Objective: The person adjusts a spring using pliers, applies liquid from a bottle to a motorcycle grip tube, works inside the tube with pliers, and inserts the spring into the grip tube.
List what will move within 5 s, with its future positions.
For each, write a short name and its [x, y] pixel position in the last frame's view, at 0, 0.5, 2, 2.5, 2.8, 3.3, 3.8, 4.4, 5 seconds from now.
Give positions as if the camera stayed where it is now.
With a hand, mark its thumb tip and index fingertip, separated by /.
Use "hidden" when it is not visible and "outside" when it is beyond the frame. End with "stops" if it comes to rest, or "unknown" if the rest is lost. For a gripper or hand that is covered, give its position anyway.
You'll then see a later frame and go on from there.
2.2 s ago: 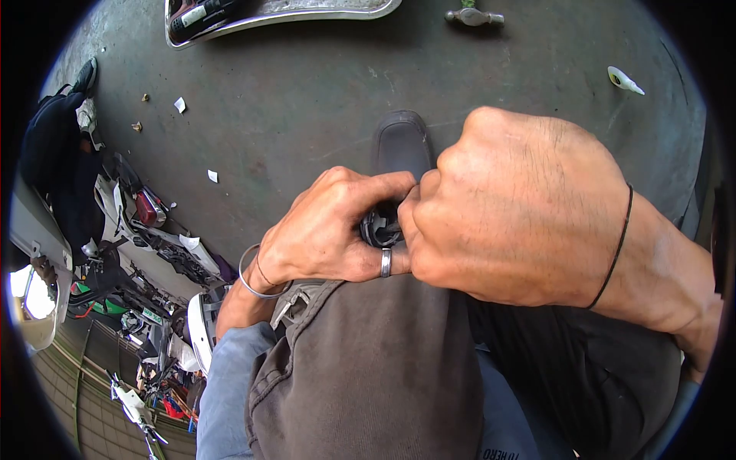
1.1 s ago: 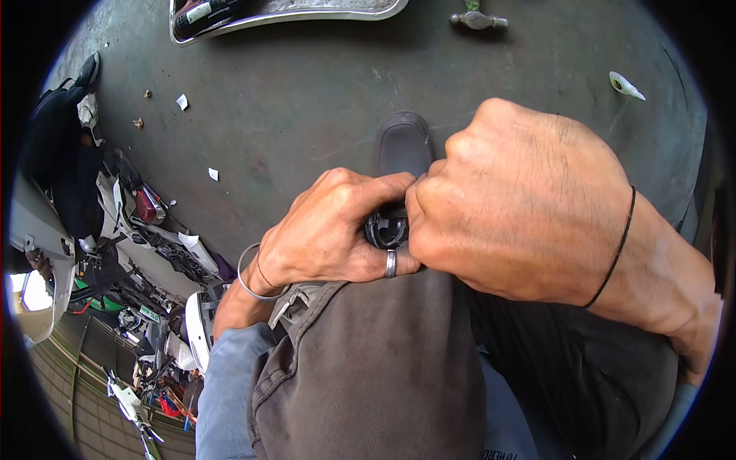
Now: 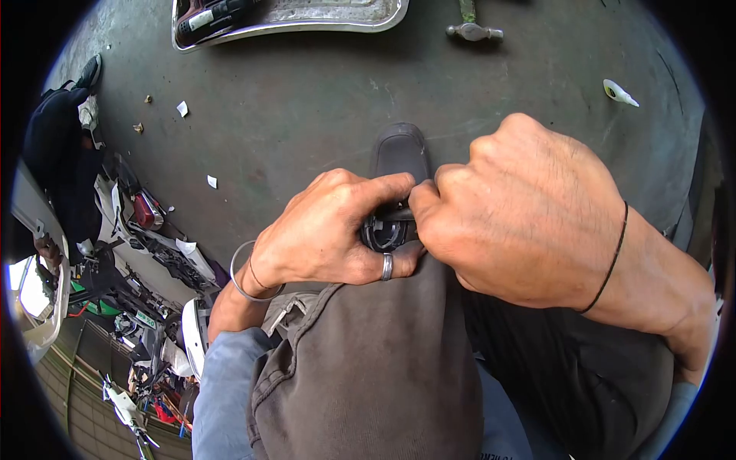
black motorcycle grip tube: [385, 229] [384, 232] [361, 205] [354, 219] [350, 220] [397, 214] [472, 211] [517, 221] [582, 296]
needle-nose pliers: [401, 215] [396, 223] [509, 83] [524, 122] [527, 116] [560, 122] stops
left hand: [406, 257]/[412, 203] [403, 260]/[409, 209] [408, 237]/[387, 163] [407, 246]/[390, 193] [400, 233]/[396, 219] [437, 201]/[468, 157] [443, 224]/[549, 113] [483, 274]/[545, 214] [624, 280]/[587, 124]
right hand: [465, 228]/[466, 208] [462, 236]/[461, 221] [514, 107]/[519, 78] [541, 133]/[536, 120] [547, 128]/[541, 110] [524, 243]/[505, 183] [521, 204]/[486, 177] [609, 219]/[567, 189] [610, 228]/[652, 208]

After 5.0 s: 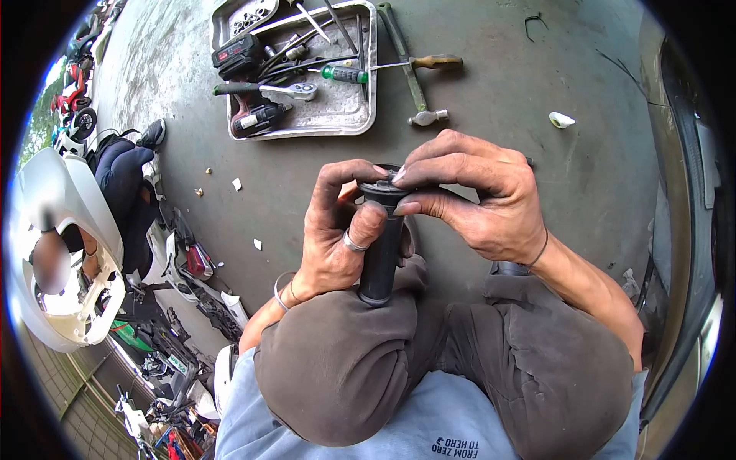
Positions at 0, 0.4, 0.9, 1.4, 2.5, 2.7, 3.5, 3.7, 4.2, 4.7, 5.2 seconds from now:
black motorcycle grip tube: [382, 236] [381, 217] [369, 211] [341, 216] [308, 174] [308, 174] [327, 175] [324, 172] [329, 173] [329, 162] [318, 153]
small white glue bottle: [561, 120] [561, 120] [561, 120] [561, 120] [455, 208] [432, 206] [415, 224] [410, 209] [505, 89] [542, 94] [550, 106]
left hand: [372, 213]/[370, 166] [374, 198]/[373, 150] [374, 252]/[379, 165] [377, 239]/[356, 180] [385, 196]/[352, 148] [397, 213]/[356, 145] [412, 215]/[364, 139] [405, 205]/[360, 123] [389, 194]/[343, 126] [379, 193]/[296, 106] [369, 185]/[284, 94]
right hand: [410, 206]/[404, 183] [419, 209]/[405, 196] [402, 244]/[385, 241] [589, 113]/[602, 111] [499, 216]/[491, 159] [483, 212]/[464, 157] [482, 222]/[466, 165] [481, 203]/[467, 144] [529, 111]/[511, 64] [539, 103]/[539, 87] [545, 112]/[552, 100]

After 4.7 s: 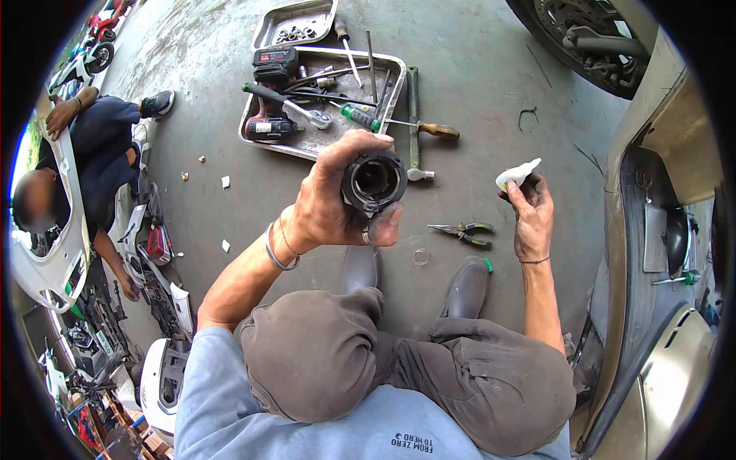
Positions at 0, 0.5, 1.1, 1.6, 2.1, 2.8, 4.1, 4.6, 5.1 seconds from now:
black motorcycle grip tube: [373, 182] [370, 172] [357, 194] [366, 181] [380, 161] [380, 174] [381, 169] [381, 197] [422, 230]
small white glue bottle: [516, 175] [520, 185] [519, 196] stops
left hand: [393, 215]/[374, 137] [391, 206]/[368, 125] [386, 201]/[365, 143] [399, 186]/[377, 134] [412, 181]/[368, 143] [411, 187]/[377, 164] [413, 180]/[375, 155] [413, 193]/[389, 142] [421, 197]/[421, 161]
right hand: [512, 181]/[515, 170] [515, 190]/[523, 181] [513, 196]/[523, 193] [512, 198]/[521, 192] [510, 217]/[537, 207] [478, 212]/[492, 194] [481, 185]/[498, 162] [476, 186]/[488, 162] [447, 208]/[464, 172]

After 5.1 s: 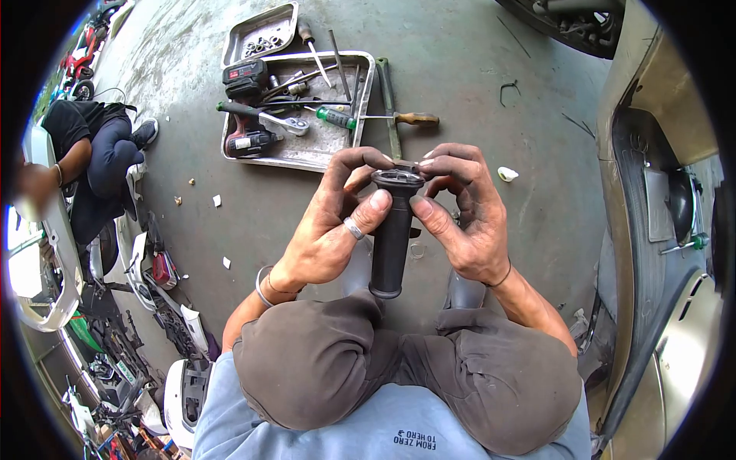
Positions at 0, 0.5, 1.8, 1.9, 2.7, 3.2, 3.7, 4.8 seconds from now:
black motorcycle grip tube: [391, 232] [379, 230] [415, 175] [414, 173] [324, 216] [355, 193] [386, 188] [373, 224]
wire coil spring: hidden hidden hidden hidden hidden [679, 150] [642, 141] [411, 211]
left hand: [384, 199]/[382, 159] [374, 182]/[379, 164] [348, 181]/[337, 172] [349, 182]/[342, 174] [324, 203]/[327, 195] [362, 191]/[366, 180] [391, 205]/[396, 171] [378, 249]/[385, 217]
right hand: [416, 206]/[427, 165] [402, 203]/[407, 180] [410, 211]/[415, 166] [410, 212]/[415, 168] [433, 217]/[434, 204] [623, 197]/[626, 164] [641, 145]/[658, 133] [417, 230]/[418, 190]

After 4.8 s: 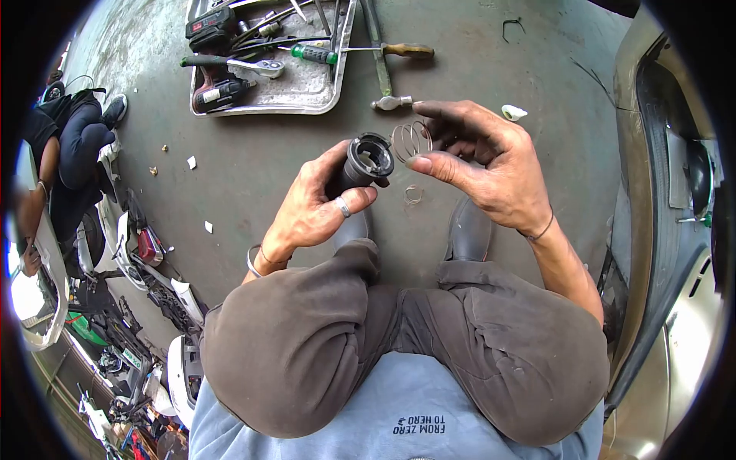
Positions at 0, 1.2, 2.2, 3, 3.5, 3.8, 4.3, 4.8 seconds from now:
black motorcycle grip tube: [361, 164] [359, 165] [366, 159] [373, 162] [373, 164] [372, 166] stops
wire coil spring: [412, 143] [413, 147] [398, 140] [392, 140] [397, 136] [392, 140] [387, 140] [373, 132]
left hand: [369, 195]/[376, 155] [385, 193]/[356, 127] [388, 185]/[370, 112] [394, 190]/[373, 117] [396, 194]/[374, 117] [393, 193]/[375, 120] [395, 198]/[357, 108] [390, 198]/[357, 113]
right hand: [419, 168]/[418, 117] [440, 134]/[417, 119] [398, 161]/[404, 114] [387, 167]/[399, 126] [391, 158]/[403, 125] [389, 165]/[399, 124] [384, 182]/[396, 124] [401, 175]/[390, 111]

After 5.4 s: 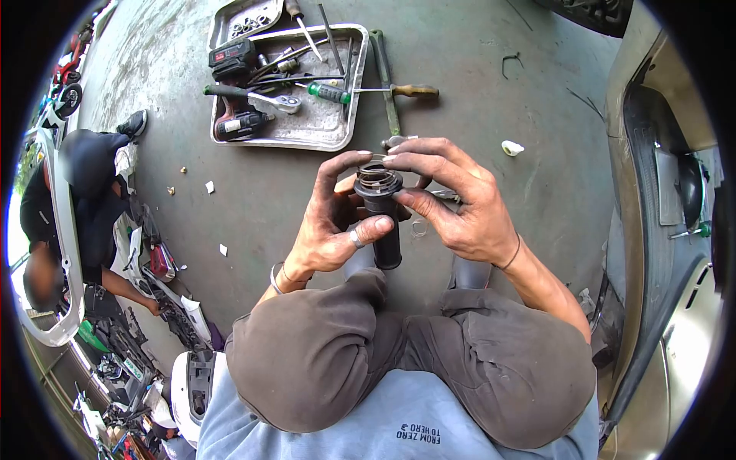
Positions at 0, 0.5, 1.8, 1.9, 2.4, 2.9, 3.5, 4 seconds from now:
black motorcycle grip tube: [383, 219] [379, 222] [370, 227] [369, 228] [361, 225] [349, 236] [341, 238] [345, 219]
wire coil spring: [376, 172] [381, 179] [384, 212] [383, 212] [378, 201] [365, 200] [354, 190] [356, 180]
left hand: [388, 228]/[362, 150] [386, 236]/[369, 158] [384, 258]/[386, 187] [383, 258]/[386, 187] [368, 245]/[357, 196] [353, 237]/[341, 200] [343, 228]/[329, 193] [353, 228]/[321, 167]
right hand: [404, 198]/[392, 163] [412, 196]/[399, 172] [418, 221]/[401, 210] [419, 223]/[403, 213] [408, 218]/[399, 207] [398, 212]/[385, 194] [377, 232]/[367, 204] [382, 216]/[376, 192]

